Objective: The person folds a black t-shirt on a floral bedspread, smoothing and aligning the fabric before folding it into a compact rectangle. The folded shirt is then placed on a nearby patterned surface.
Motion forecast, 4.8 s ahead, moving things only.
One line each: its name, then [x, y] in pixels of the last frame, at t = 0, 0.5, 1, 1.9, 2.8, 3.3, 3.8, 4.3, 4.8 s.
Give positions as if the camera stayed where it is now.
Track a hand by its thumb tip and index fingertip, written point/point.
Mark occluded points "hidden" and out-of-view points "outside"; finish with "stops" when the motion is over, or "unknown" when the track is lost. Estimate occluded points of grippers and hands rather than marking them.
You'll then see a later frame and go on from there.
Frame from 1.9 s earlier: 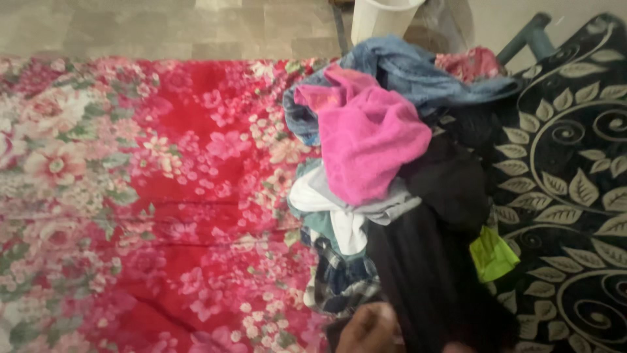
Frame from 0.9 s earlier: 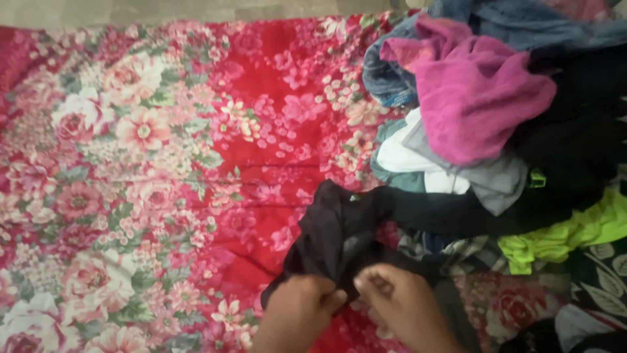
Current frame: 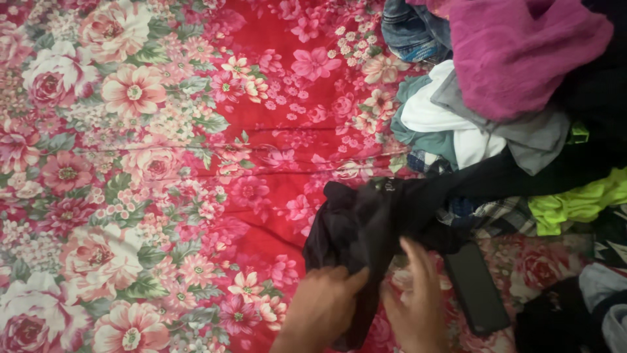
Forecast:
black long-sleeved t-shirt with police print: [367, 235] [366, 247] [367, 242] [345, 231] [255, 189] [319, 110] [385, 161] [553, 149] [372, 148]
left hand: [350, 296]/[363, 273] [339, 322]/[350, 289] [383, 333]/[380, 297] [254, 214]/[247, 215] [65, 157]/[74, 162] [129, 42]/[151, 37] [279, 57]/[289, 75] [493, 0]/outside [250, 5]/[303, 17]
right hand: [386, 284]/[398, 246] [377, 305]/[387, 286] [405, 332]/[405, 316] [458, 228]/[451, 221] [367, 168]/[370, 157] [467, 69]/[466, 72] [519, 204]/[500, 207] outside [333, 298]/[333, 273]

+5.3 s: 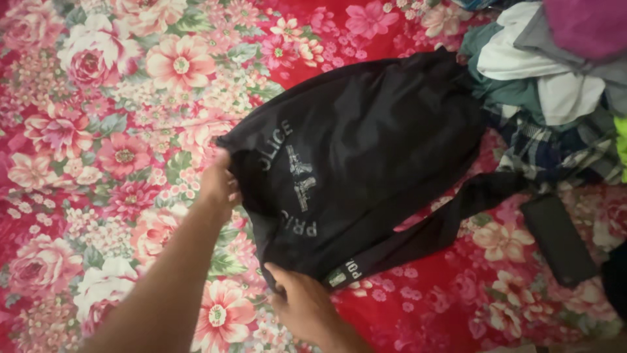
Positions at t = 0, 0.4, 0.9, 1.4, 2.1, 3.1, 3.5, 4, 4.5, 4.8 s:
black long-sleeved t-shirt with police print: [358, 162] [359, 161] [332, 173] [335, 172] [339, 178] [358, 185] [362, 190] [366, 196] [361, 196] [358, 189]
left hand: [225, 152]/[232, 161] [283, 238]/[253, 231] [211, 269]/[205, 269] [356, 257]/[341, 245] [338, 312]/[342, 280] [349, 323]/[360, 289] [357, 315]/[353, 290] [333, 176]/[327, 155] [260, 150]/[234, 127] [247, 149]/[226, 140]
right hand: [276, 294]/[272, 262] [371, 276]/[368, 249] [396, 265]/[398, 264] [450, 188]/[440, 189] [420, 254]/[420, 260] [492, 180]/[472, 172] [508, 209]/[516, 186] [422, 163]/[422, 136] [448, 122]/[447, 84] [435, 98]/[437, 90]

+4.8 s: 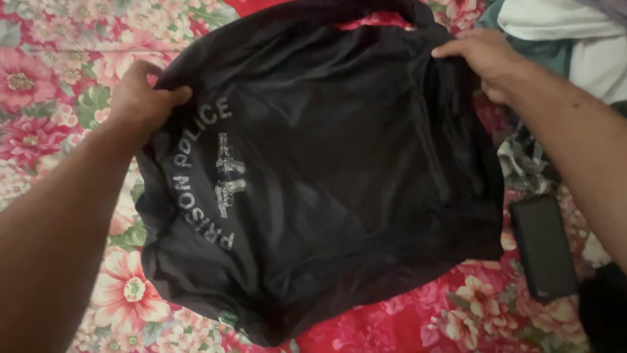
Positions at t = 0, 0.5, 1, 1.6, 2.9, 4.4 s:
black long-sleeved t-shirt with police print: [323, 162] [295, 147] [278, 143] [277, 150] [276, 162] [277, 136]
left hand: [186, 92]/[160, 76] [114, 53]/[110, 56] [220, 127]/[192, 85] [193, 247]/[151, 221] [141, 340]/[146, 313] [178, 212]/[139, 181]
right hand: [436, 56]/[442, 46] [455, 29]/[470, 15] [408, 74]/[438, 41] [432, 70]/[458, 43] [455, 241]/[451, 236] [422, 201]/[414, 194]

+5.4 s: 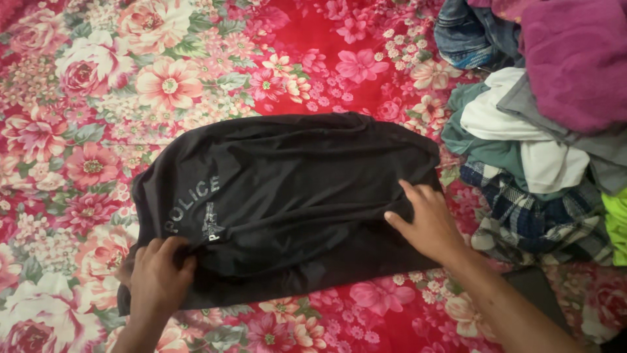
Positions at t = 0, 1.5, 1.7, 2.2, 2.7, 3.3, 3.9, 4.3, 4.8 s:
left hand: [193, 258]/[184, 241] [159, 290]/[159, 278] [159, 290]/[159, 273] [142, 266]/[140, 252] [130, 313]/[129, 292] [126, 319]/[127, 304] [175, 286]/[176, 263] [308, 231]/[309, 219] [292, 209]/[286, 205]
right hand: [391, 215]/[404, 179] [385, 268]/[378, 245] [391, 273]/[387, 262] [430, 204]/[415, 189] [435, 258]/[431, 247] [427, 241]/[430, 228] [395, 232]/[398, 214] [401, 203]/[406, 198] [408, 215]/[410, 197]

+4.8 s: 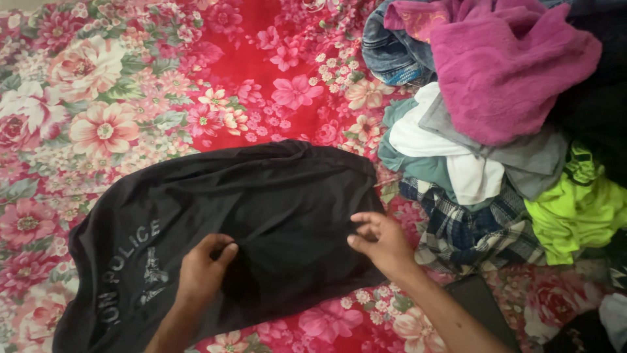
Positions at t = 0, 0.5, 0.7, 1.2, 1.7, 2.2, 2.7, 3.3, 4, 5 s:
black long-sleeved t-shirt with police print: [225, 243] [231, 244] [232, 241] [231, 242] [238, 233] [246, 229] [245, 229] [235, 235] [232, 244] [234, 242]
left hand: [234, 246]/[230, 241] [246, 241]/[241, 236] [246, 238]/[241, 224] [337, 261]/[348, 235] [332, 245]/[336, 231] [352, 233]/[350, 227] [367, 226]/[366, 218] [324, 238]/[301, 222] [323, 256]/[329, 243] outside/[108, 343]
right hand: [350, 238]/[353, 219] [354, 269]/[358, 254] [363, 262]/[365, 253] [379, 248]/[378, 237] [375, 246]/[376, 223] [370, 234]/[373, 224] [381, 250]/[387, 245] [349, 240]/[344, 243] [348, 245]/[358, 236] [360, 247]/[363, 245]

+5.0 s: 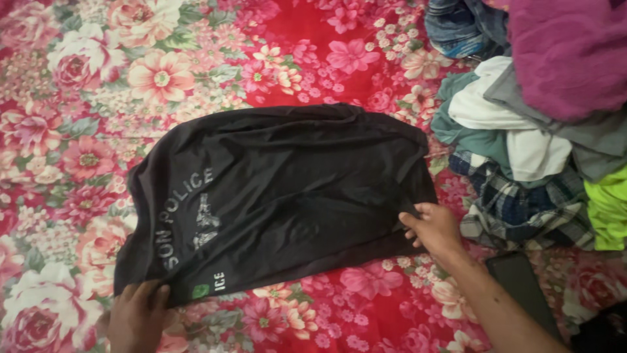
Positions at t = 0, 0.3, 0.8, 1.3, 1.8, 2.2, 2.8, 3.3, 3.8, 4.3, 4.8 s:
black long-sleeved t-shirt with police print: [279, 198] [281, 199] [282, 202] [278, 196] [286, 238] [292, 248] [291, 247] [292, 242] [295, 216] [301, 207] [297, 214]
left hand: [165, 287]/[159, 277] [144, 290]/[138, 286] [114, 300]/[94, 313] [154, 297]/[157, 293] [139, 350]/[133, 342] [132, 328]/[152, 326] [159, 276]/[154, 268] [295, 267]/[298, 236] [274, 178]/[285, 152] [290, 159]/[301, 137] [366, 182]/[382, 165]
right hand: [402, 216]/[404, 215] [406, 231]/[409, 227] [419, 237]/[429, 246] [402, 243]/[419, 242] [432, 307]/[452, 297] [439, 282]/[473, 263] [352, 247]/[357, 221] [351, 270]/[356, 249] [371, 180]/[371, 143] [424, 151]/[423, 127] [434, 206]/[442, 202]

